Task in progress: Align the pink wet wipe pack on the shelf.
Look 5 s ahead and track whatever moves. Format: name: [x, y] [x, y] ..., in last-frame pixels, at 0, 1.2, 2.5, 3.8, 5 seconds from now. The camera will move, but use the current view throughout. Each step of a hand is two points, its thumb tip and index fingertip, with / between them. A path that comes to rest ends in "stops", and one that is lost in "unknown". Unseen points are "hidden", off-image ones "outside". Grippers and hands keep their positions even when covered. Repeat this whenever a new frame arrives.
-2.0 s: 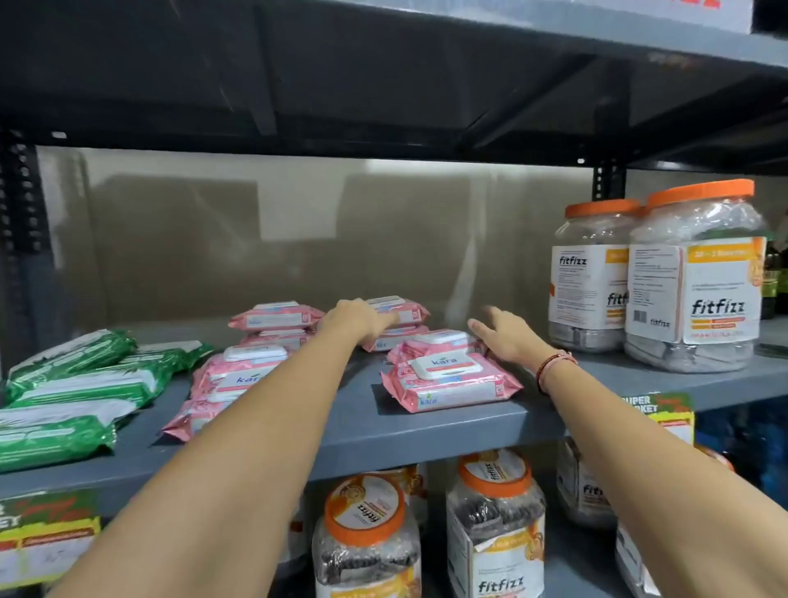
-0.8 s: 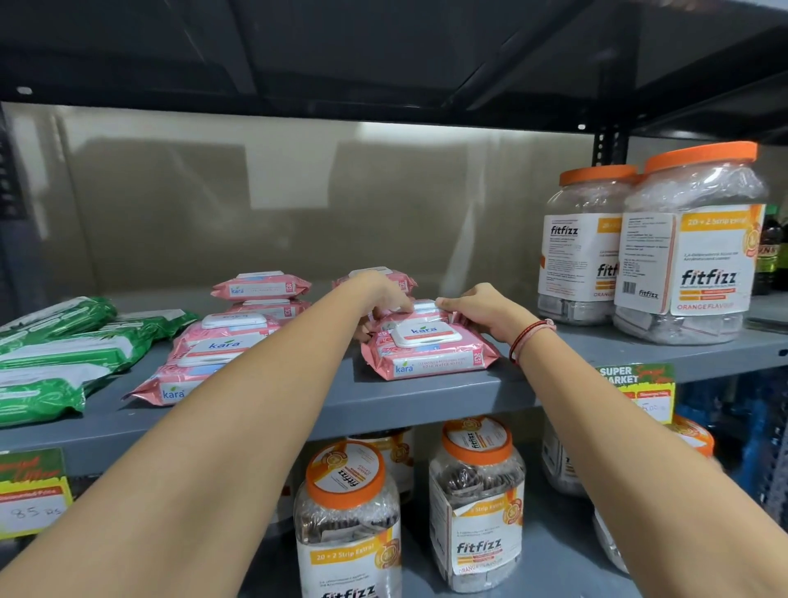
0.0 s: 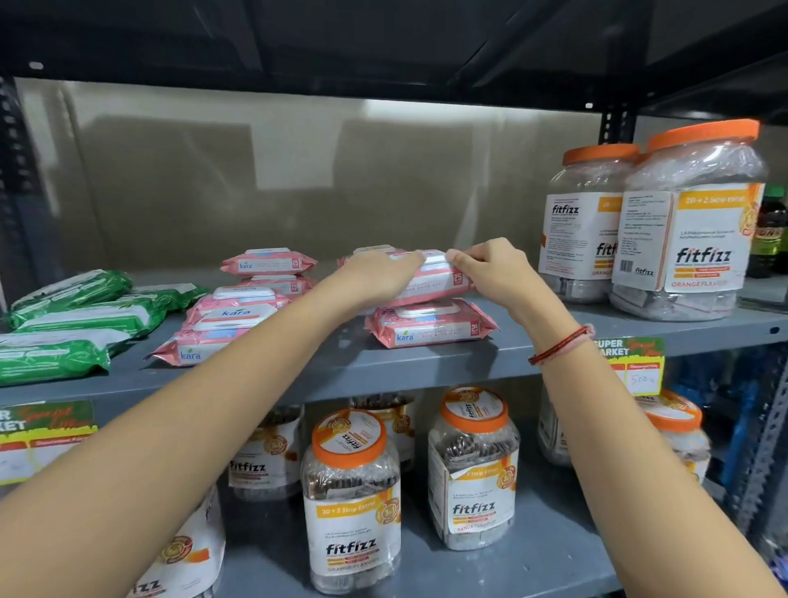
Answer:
pink wet wipe pack: [239, 302] [239, 302] [239, 302] [239, 302] [225, 279]
left hand: [420, 250]/[402, 275] [393, 256]/[383, 303] [406, 308]/[402, 264] [194, 286]/[195, 283] [212, 281]/[203, 265]
right hand: [448, 248]/[455, 273] [444, 288]/[419, 273] [443, 278]/[449, 258] [271, 300]/[280, 284] [262, 295]/[265, 293]

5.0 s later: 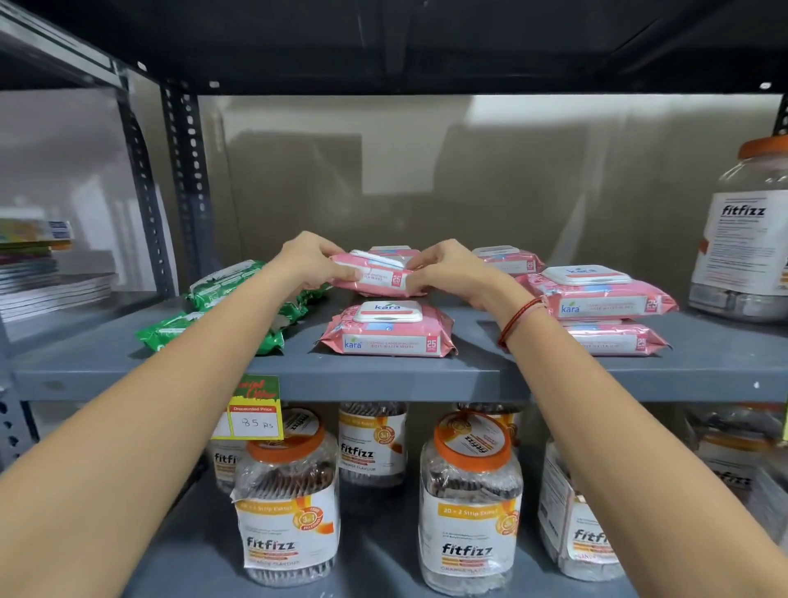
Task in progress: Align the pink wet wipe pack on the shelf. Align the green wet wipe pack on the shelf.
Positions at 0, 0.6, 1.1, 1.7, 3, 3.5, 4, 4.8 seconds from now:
pink wet wipe pack: [374, 274] [388, 287] [415, 293] [396, 289] [388, 293] [359, 292] stops
green wet wipe pack: [222, 308] [222, 308] [222, 308] [222, 308] [222, 308] [222, 308] [239, 299] [228, 283]
left hand: [364, 275]/[351, 259] [362, 289]/[361, 271] [434, 302]/[424, 267] [322, 300]/[351, 273] [372, 319]/[365, 266] [287, 265]/[282, 247] [229, 289]/[219, 289] [209, 287]/[213, 263]
right hand: [409, 290]/[407, 289] [411, 310]/[411, 277] [386, 242]/[385, 280] [412, 234]/[431, 270] [419, 290]/[438, 284] [348, 245]/[381, 220] [270, 284]/[291, 280] [275, 282]/[278, 275]

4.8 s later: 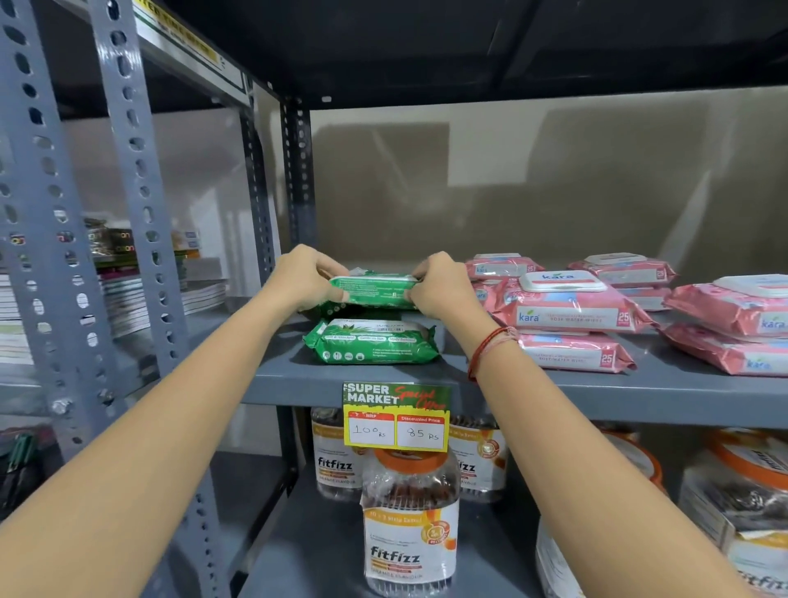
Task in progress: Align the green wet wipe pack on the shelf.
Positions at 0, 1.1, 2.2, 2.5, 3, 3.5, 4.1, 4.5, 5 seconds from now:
green wet wipe pack: [373, 291] [371, 313] [396, 320] [381, 314] [374, 318] stops
left hand: [352, 295]/[350, 271] [339, 323]/[331, 289] [425, 329]/[400, 302] [388, 319]/[366, 292] [342, 324]/[347, 292] [346, 346]/[348, 296] [338, 257]/[337, 248] [331, 273]/[316, 273] [310, 289]/[307, 301]
right hand: [411, 290]/[412, 283] [395, 322]/[410, 274] [416, 282]/[410, 311] [422, 289]/[433, 319] [403, 313]/[418, 299] [401, 330]/[413, 289] [368, 259]/[377, 246] [377, 248]/[381, 239] [380, 282]/[381, 261]

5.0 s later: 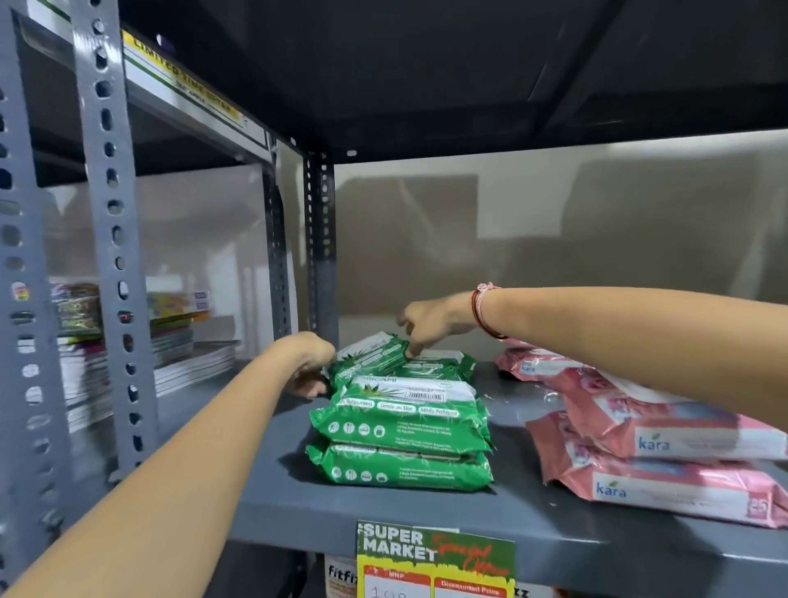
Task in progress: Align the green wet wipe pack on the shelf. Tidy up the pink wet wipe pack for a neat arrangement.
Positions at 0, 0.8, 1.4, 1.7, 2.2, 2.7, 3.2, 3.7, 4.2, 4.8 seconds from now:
pink wet wipe pack: [671, 422] [671, 422] [671, 422] [671, 422] [671, 422] [671, 422] [671, 422] [671, 422] [671, 422] [695, 425]
green wet wipe pack: [404, 415] [404, 415] [404, 415] [404, 415] [404, 415] [402, 413] [390, 409] [382, 405] [371, 409] [371, 409]
green wet wipe pack: [367, 356] [403, 336] [417, 344] [419, 342] [424, 350] stops
green wet wipe pack: [401, 466] [401, 466] [401, 466] [401, 466] [401, 466] [403, 467] [390, 460] [382, 454] stops
left hand: [327, 362]/[323, 376] [387, 338]/[377, 317] [393, 359]/[392, 336] [398, 345]/[387, 329] [390, 308]/[398, 296] [382, 480]/[381, 372] [364, 471]/[355, 378] [353, 463]/[344, 375] [589, 425]/[541, 353] [675, 499]/[588, 389]
right hand: [408, 354]/[409, 328] [437, 342]/[434, 332] [457, 359]/[446, 333] [457, 354]/[447, 325] [460, 372]/[458, 334] [468, 472]/[482, 403] [476, 468]/[462, 390] [464, 465]/[452, 397] [668, 414]/[670, 362] [737, 516]/outside

